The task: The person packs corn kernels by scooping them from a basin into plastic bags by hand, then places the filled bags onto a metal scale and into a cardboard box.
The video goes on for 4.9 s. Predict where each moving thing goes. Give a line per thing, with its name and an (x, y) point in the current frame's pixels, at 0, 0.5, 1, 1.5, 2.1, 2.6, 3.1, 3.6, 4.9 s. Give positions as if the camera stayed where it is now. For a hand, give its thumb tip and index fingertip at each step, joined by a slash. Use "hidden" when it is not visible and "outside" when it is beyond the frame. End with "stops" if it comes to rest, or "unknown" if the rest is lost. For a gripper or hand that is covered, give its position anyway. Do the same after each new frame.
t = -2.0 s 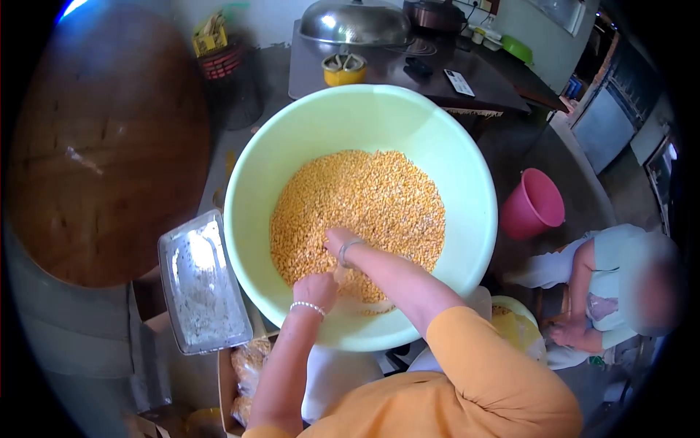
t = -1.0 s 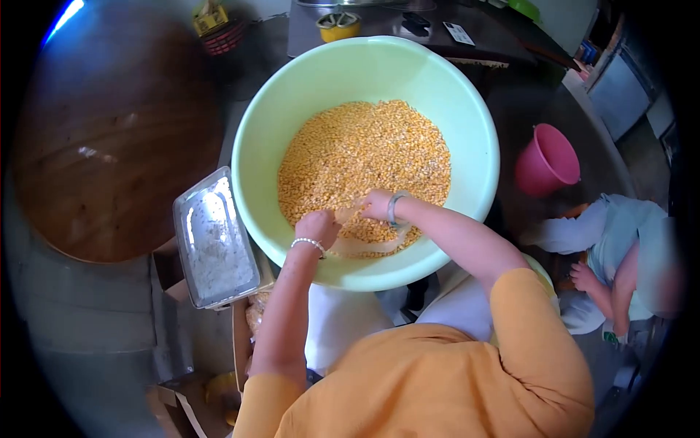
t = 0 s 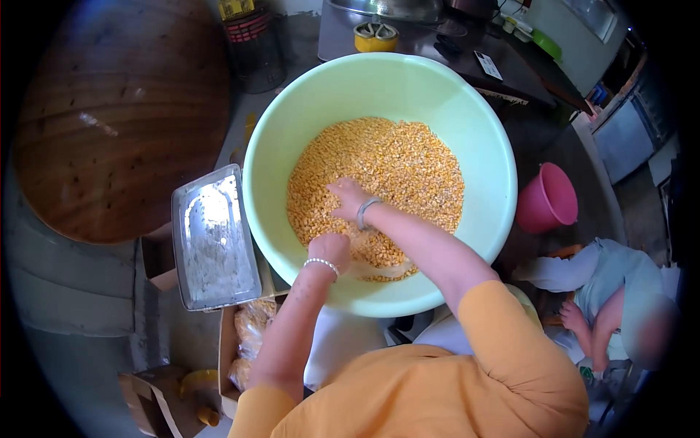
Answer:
left hand: (342, 248)/(339, 250) (342, 248)/(340, 252) (347, 243)/(338, 248) (343, 241)/(340, 241) (342, 251)/(333, 251) (346, 243)/(336, 245) (346, 232)/(346, 232) (354, 242)/(346, 239) (342, 226)/(335, 233)
right hand: (335, 209)/(330, 187) (326, 215)/(333, 209) (352, 191)/(361, 203) (357, 246)/(346, 239) (389, 287)/(389, 283) (392, 285)/(387, 283) (392, 284)/(388, 281) (387, 267)/(376, 265) (359, 209)/(369, 222)

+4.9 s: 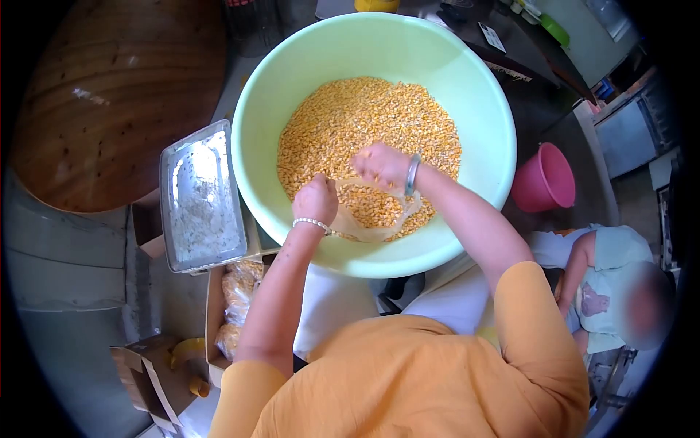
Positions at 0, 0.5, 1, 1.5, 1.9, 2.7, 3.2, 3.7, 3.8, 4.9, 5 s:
clear plastic bag of corn kernels: (372, 208) (371, 209) (372, 205) (363, 209) (359, 208) (374, 195) (371, 195) (374, 194) (372, 195) (367, 196) (367, 188)
left hand: (332, 181)/(325, 188) (348, 198)/(335, 188) (336, 181)/(330, 182) (329, 193)/(321, 189) (333, 183)/(331, 178) (334, 197)/(325, 200) (343, 201)/(327, 196) (335, 193)/(324, 200) (334, 191)/(325, 198) (323, 197)/(322, 196) (324, 190)/(324, 188)
right hand: (350, 163)/(361, 177) (373, 184)/(366, 180) (391, 173)/(396, 180) (396, 194)/(402, 207) (374, 217)/(362, 209) (414, 157)/(409, 154) (376, 185)/(377, 197) (396, 147)/(402, 160) (385, 148)/(392, 162) (387, 155)/(388, 159) (386, 149)/(387, 153)

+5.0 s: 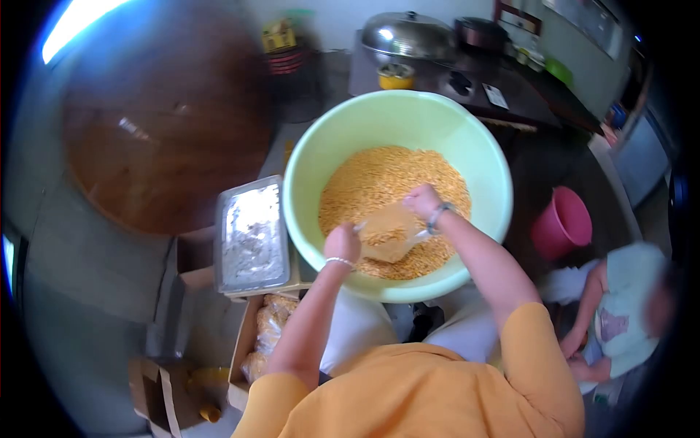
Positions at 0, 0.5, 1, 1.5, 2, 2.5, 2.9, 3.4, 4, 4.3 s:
clear plastic bag of corn kernels: (388, 232) (304, 198) (252, 237) (255, 233) (255, 238) (258, 238) (270, 236) (255, 237) (247, 231) (247, 237)
left hand: (354, 232)/(354, 231) (239, 197)/(241, 190) (210, 242)/(207, 235) (217, 234)/(215, 226) (228, 244)/(227, 230) (240, 244)/(245, 242) (261, 201)/(258, 192) (233, 228)/(234, 224) (265, 241)/(257, 232) (261, 252)/(251, 251)
right hand: (403, 202)/(404, 205) (303, 151)/(303, 159) (258, 204)/(259, 199) (278, 229)/(277, 228) (266, 237)/(261, 234) (279, 230)/(268, 231) (334, 243)/(323, 243) (379, 255)/(369, 256) (413, 252)/(407, 253) (411, 252)/(406, 253)

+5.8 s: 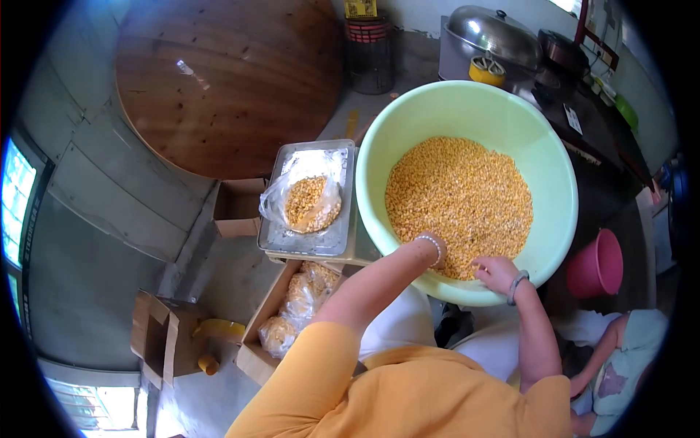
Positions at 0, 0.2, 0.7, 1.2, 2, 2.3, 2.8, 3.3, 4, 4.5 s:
clear plastic bag of corn kernels: (306, 200) (306, 200) (306, 200) (306, 200) (294, 201) (304, 204) (318, 211) stops
left hand: (434, 258)/(432, 256) (432, 262)/(432, 258) (439, 254)/(437, 252) (423, 178)/(418, 200) (340, 185)/(325, 173) (363, 192)/(349, 187) (482, 294)/(492, 288) unknown

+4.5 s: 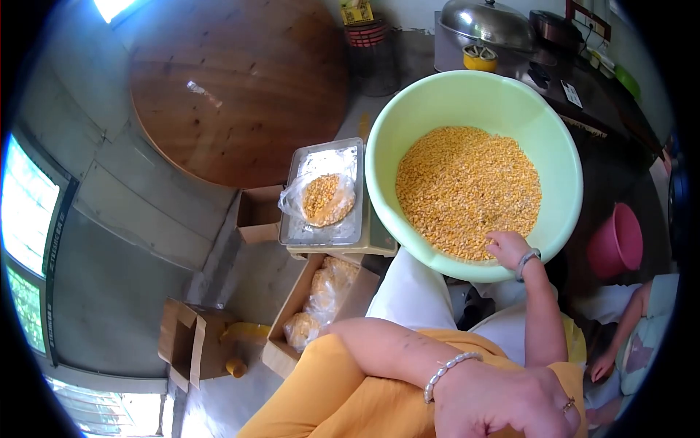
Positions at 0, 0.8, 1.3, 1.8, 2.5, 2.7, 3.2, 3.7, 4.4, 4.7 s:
clear plastic bag of corn kernels: (323, 197) (322, 197) (332, 194) (335, 194) (330, 182) (337, 173) (458, 162) (472, 220) (456, 199) (465, 207)
left hand: outside (285, 200)/(280, 197) (358, 182)/(335, 172) (332, 162)/(331, 164) (296, 139)/(301, 138) (306, 126)/(314, 127) (394, 112)/(408, 109) (475, 186)/(476, 186) (425, 162)/(425, 165) (431, 176)/(433, 176)
right hand: (489, 246)/(489, 240) (489, 247)/(489, 241) (491, 247)/(491, 241) (491, 246)/(492, 241) (490, 246)/(490, 240) (494, 247)/(493, 243) (502, 248)/(502, 251) (481, 225)/(482, 202) (475, 182)/(464, 186) (482, 178)/(470, 178)

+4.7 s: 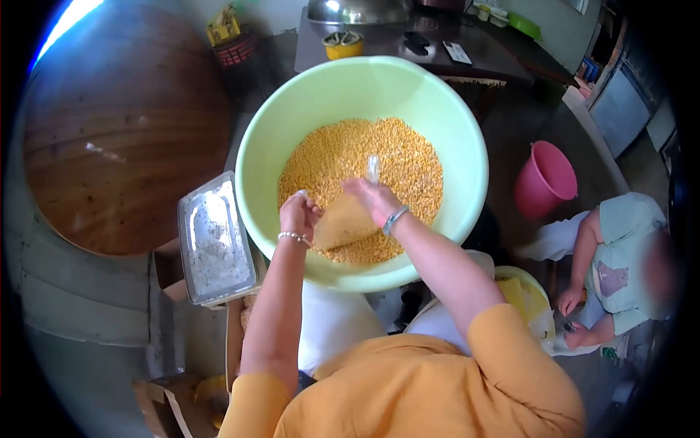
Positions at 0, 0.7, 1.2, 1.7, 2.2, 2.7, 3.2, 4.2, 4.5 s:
clear plastic bag of corn kernels: (345, 219) (338, 231) (342, 233) (347, 228) stops
left hand: (305, 193)/(306, 193) (329, 196)/(331, 199) (351, 194)/(349, 192) (351, 217)/(336, 180) (340, 206)/(339, 199) (349, 217)/(353, 209) (339, 214)/(344, 207) (325, 209)/(327, 206) (316, 211)/(319, 209)
right hand: (360, 178)/(348, 181) (337, 214)/(342, 221) (343, 213)/(344, 215) (344, 194)/(347, 209) (347, 196)/(350, 212) (347, 198)/(343, 209) (348, 213)/(344, 213) (357, 208)/(358, 209) (372, 213)/(374, 216)

